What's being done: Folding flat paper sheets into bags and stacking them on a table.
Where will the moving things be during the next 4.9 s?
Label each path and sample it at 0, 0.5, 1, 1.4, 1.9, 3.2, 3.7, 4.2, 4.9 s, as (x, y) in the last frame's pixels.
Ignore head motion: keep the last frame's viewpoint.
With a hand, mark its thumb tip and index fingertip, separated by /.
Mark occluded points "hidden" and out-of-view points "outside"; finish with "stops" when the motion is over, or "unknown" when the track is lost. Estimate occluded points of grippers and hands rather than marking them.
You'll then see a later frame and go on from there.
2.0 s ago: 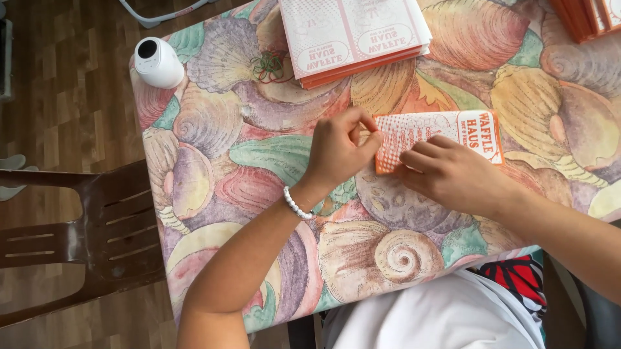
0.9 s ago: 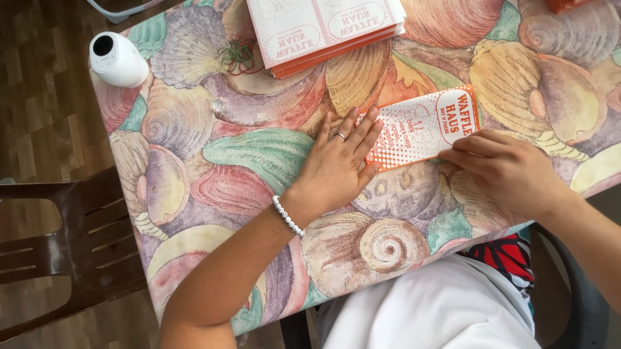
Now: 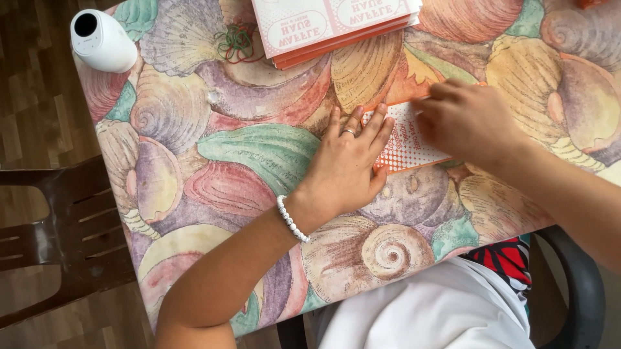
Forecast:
folded orange and white Waffle Haus paper bag: (419, 130) (431, 127) (436, 134) (435, 127) (442, 116) outside outside outside hidden
printed Waffle Haus paper sheet: (335, 10) (335, 10) (335, 10) (335, 10) (335, 10) (335, 10) (335, 10) (335, 10) outside
left hand: (387, 168)/(392, 118) (392, 165)/(392, 115) (394, 169)/(382, 114) (391, 169)/(376, 118) (387, 169)/(370, 115) (392, 129)/(360, 68) (383, 130)/(356, 70) (289, 54)/(280, 21) (282, 14)/outside
right hand: (420, 111)/(415, 113) (454, 165)/(434, 150) (473, 159)/(485, 169) (405, 128)/(389, 109) (445, 99)/(433, 88) outside unknown

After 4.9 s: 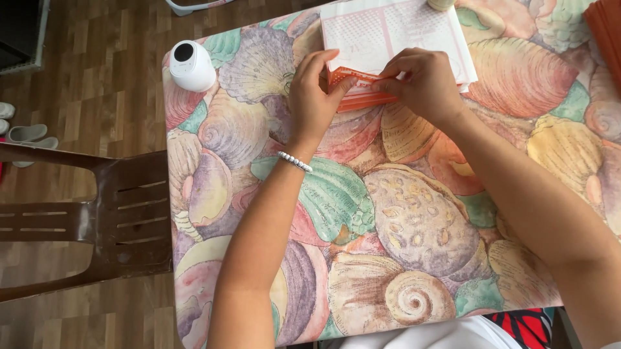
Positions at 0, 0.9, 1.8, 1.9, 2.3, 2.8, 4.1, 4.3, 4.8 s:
printed Waffle Haus paper sheet: (396, 41) (398, 40) (397, 42) (397, 42) (399, 42) (400, 39) (376, 61) (408, 58) (438, 80)
left hand: (356, 76)/(338, 54) (344, 70)/(346, 61) (352, 76)/(349, 69) (350, 73)/(349, 70) (348, 72)/(348, 67) (370, 95)/(366, 84) (308, 58)/(301, 82) (333, 62)/(327, 87) (378, 94)/(378, 104)
right hand: (374, 83)/(381, 79) (377, 77)/(386, 75) (375, 84)/(384, 79) (376, 83)/(384, 79) (377, 80)/(385, 78) (386, 66)/(386, 66) outside (458, 69)/(473, 30) (492, 103)/(501, 85)

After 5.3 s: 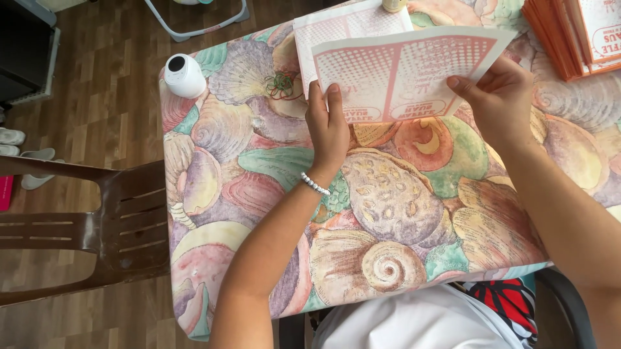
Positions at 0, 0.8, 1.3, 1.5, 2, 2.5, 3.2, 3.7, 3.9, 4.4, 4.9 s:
printed Waffle Haus paper sheet: (396, 78) (402, 81) (404, 84) (404, 87) (408, 98) (411, 191) stops
left hand: (332, 87)/(335, 97) (340, 93)/(340, 88) (340, 96)/(344, 96) (340, 96)/(343, 100) (344, 112)/(346, 126) (342, 148)/(341, 139) (348, 152)/(350, 150) (345, 147)/(345, 151) (349, 148)/(353, 147) (349, 147)/(343, 161) (353, 157)/(349, 156)
right hand: (448, 81)/(456, 60) (441, 87)/(447, 73) (438, 94)/(451, 70) (456, 67)/(506, 1) (386, 58)/(411, 68) (382, 141)/(380, 142) (384, 142)/(384, 141) (394, 152)/(373, 145) (396, 152)/(374, 148) (397, 155)/(372, 150) (395, 153)/(363, 149)

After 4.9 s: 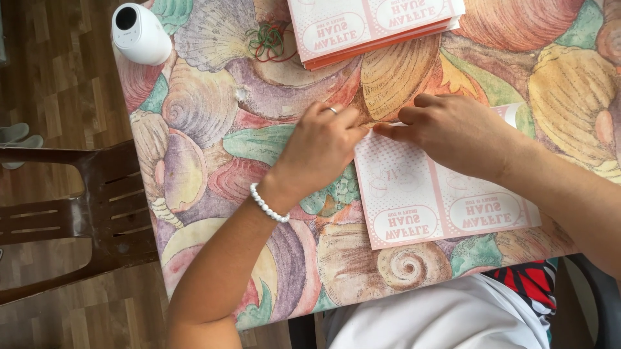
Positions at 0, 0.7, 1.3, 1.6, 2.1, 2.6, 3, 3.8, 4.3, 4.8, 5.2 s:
left hand: (366, 139)/(360, 136) (372, 154)/(390, 129) (367, 153)/(394, 123) (377, 151)/(405, 122) (397, 152)/(399, 135) (398, 144)/(424, 122) (402, 146)/(432, 119) (403, 147)/(431, 122) (371, 154)/(393, 124) (367, 155)/(393, 129) (421, 142)/(412, 127)
right hand: (419, 130)/(378, 127) (417, 128)/(413, 137) (434, 129)/(409, 124) (450, 130)/(426, 122) (472, 122)/(445, 117) (474, 125)/(442, 122) (488, 121)/(449, 116) (522, 126)/(491, 113) (483, 131)/(461, 121) (423, 141)/(419, 139) (509, 112)/(500, 124)

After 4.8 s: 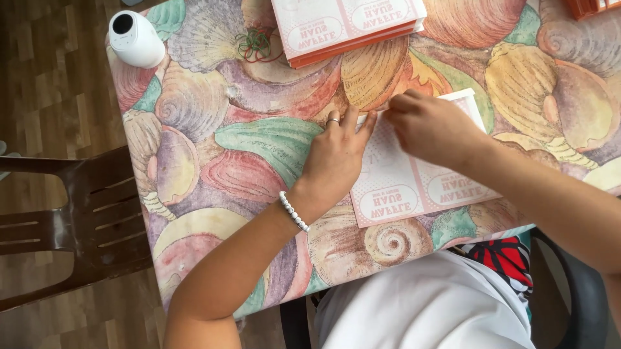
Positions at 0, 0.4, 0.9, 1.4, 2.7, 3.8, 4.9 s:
printed Waffle Haus paper sheet: (415, 159) (416, 160) (427, 149) (437, 85) (399, 167) (403, 169) (405, 169)
left hand: (352, 141)/(373, 116) (399, 128)/(390, 115) (426, 122)/(422, 111) (380, 113)/(374, 110) (349, 152)/(330, 124) (350, 148)/(329, 116) (351, 149)/(349, 118)
right hand: (401, 128)/(397, 127) (472, 99)/(466, 110) (530, 58)/(515, 53) outside (339, 114)/(335, 111) (363, 127)/(360, 123) (386, 119)/(377, 119)

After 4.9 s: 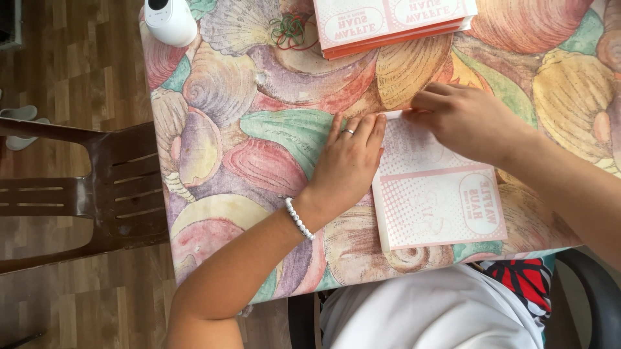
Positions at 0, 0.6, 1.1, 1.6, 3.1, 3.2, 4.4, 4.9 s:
printed Waffle Haus paper sheet: (437, 174) (437, 176) (436, 176) (438, 174) (438, 174) (438, 169) (445, 115) (449, 123)
left hand: (382, 148)/(384, 115) (382, 149)/(390, 111) (393, 139)/(394, 116) (393, 139)/(414, 108) (389, 120)/(386, 112) (391, 110)/(387, 107) (370, 75)/(372, 65) (419, 101)/(412, 42)
right hand: (423, 119)/(413, 119) (439, 115)/(402, 111) (461, 116)/(435, 113) (457, 114)/(432, 107) (479, 98)/(463, 97) (482, 95)/(491, 48) (509, 93)/(499, 88) (430, 144)/(436, 39)

